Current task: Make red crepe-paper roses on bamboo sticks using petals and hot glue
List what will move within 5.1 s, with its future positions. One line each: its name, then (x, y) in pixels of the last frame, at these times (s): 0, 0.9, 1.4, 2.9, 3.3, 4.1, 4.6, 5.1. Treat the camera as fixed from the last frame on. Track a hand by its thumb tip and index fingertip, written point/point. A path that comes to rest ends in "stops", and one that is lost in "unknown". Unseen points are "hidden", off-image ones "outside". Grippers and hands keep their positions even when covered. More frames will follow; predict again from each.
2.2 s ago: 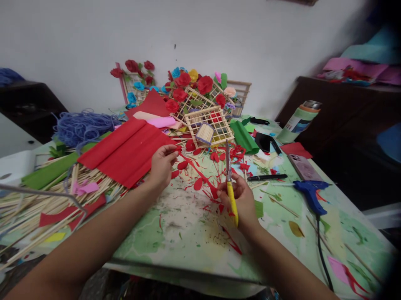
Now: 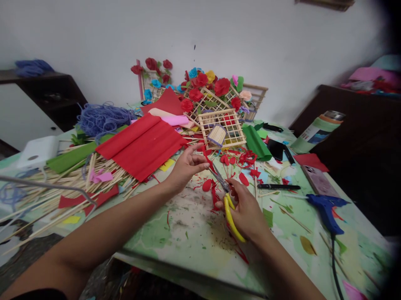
yellow-handled scissors: (227, 197) (226, 197) (226, 197) (243, 193) (231, 198) (227, 199) (227, 199) (246, 186)
narrow red crepe-paper strip: (214, 182) (217, 180) (216, 180) (211, 219) (213, 206) (210, 212) (211, 213) (213, 211)
left hand: (211, 165)/(203, 144) (212, 168)/(206, 150) (211, 168)/(206, 150) (229, 201)/(223, 200) (219, 175)/(213, 175) (221, 180)/(216, 180) (220, 179)/(215, 179) (224, 186)/(218, 184)
right hand: (223, 202)/(226, 181) (218, 203)/(223, 185) (217, 202)/(222, 190) (227, 197)/(234, 183) (226, 202)/(231, 184) (224, 203)/(226, 185) (223, 202)/(225, 189) (230, 186)/(238, 178)

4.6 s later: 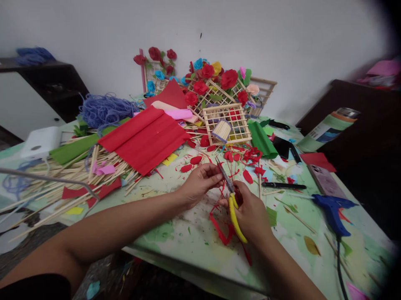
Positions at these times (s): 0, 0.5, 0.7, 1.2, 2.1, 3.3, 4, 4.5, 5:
yellow-handled scissors: (231, 196) (252, 183) (251, 175) (261, 172) (257, 175) (226, 195) (230, 217) (225, 218) (222, 217)
narrow red crepe-paper strip: (215, 210) (218, 208) (210, 215) (213, 211) (224, 175) (205, 199) (209, 183) stops
left hand: (226, 176)/(220, 175) (230, 183)/(223, 180) (234, 197)/(228, 193) (229, 204)/(231, 196) (206, 163)/(207, 163) (206, 174)/(202, 175) (207, 179)/(202, 176) (207, 181)/(202, 179) (205, 182)/(203, 180)
right hand: (227, 199)/(230, 186) (236, 183)/(243, 175) (233, 184)/(240, 169) (241, 182)/(246, 167) (240, 179)/(244, 169) (207, 197)/(215, 189) (226, 221)/(231, 206) (222, 222)/(227, 204) (215, 217)/(223, 204)

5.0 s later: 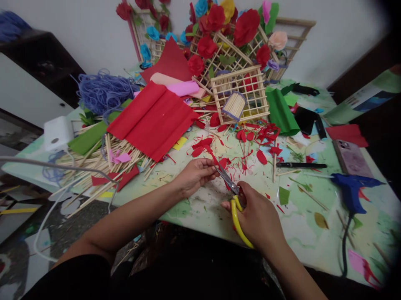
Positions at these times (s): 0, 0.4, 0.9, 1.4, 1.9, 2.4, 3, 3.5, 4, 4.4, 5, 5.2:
yellow-handled scissors: (235, 198) (235, 198) (234, 197) (240, 181) (246, 178) (249, 197) (243, 200) stops
narrow red crepe-paper strip: (220, 167) (221, 167) (222, 172) (229, 177) (228, 180) (222, 165) stops
left hand: (219, 169)/(216, 166) (218, 168)/(215, 166) (217, 168)/(214, 165) (226, 169)/(221, 165) (233, 176)/(228, 176) (219, 162)/(214, 164) stops
right hand: (229, 200)/(236, 187) (230, 199)/(236, 191) (230, 199)/(235, 193) (225, 186)/(233, 172) (227, 181)/(233, 169) (244, 199)/(248, 181) (239, 204)/(240, 190) (241, 204)/(241, 191) (238, 205)/(240, 192) (238, 204)/(240, 195) stops

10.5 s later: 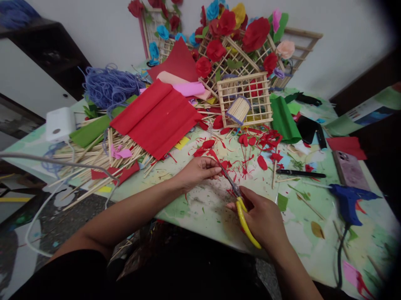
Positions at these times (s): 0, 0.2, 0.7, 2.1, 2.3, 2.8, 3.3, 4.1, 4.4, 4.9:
left hand: (225, 170)/(220, 171) (223, 169)/(220, 169) (220, 164)/(218, 165) (220, 163)/(216, 165) (220, 163)/(218, 165) (221, 164)/(218, 166) (220, 161)/(215, 161) stops
right hand: (234, 203)/(236, 197) (235, 203)/(237, 196) (236, 204)/(237, 196) (236, 204)/(236, 190) (235, 204)/(235, 189) (234, 204)/(235, 192) (235, 204)/(235, 194) (233, 202)/(235, 187) stops

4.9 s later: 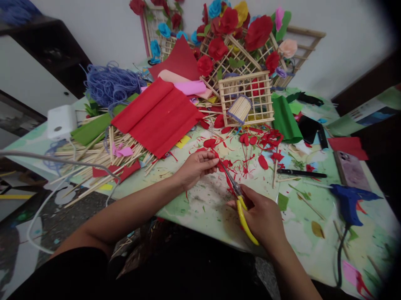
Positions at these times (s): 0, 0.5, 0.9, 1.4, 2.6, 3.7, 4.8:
narrow red crepe-paper strip: (221, 164) (221, 164) (221, 163) (220, 162) (218, 155) (212, 153) (205, 154)

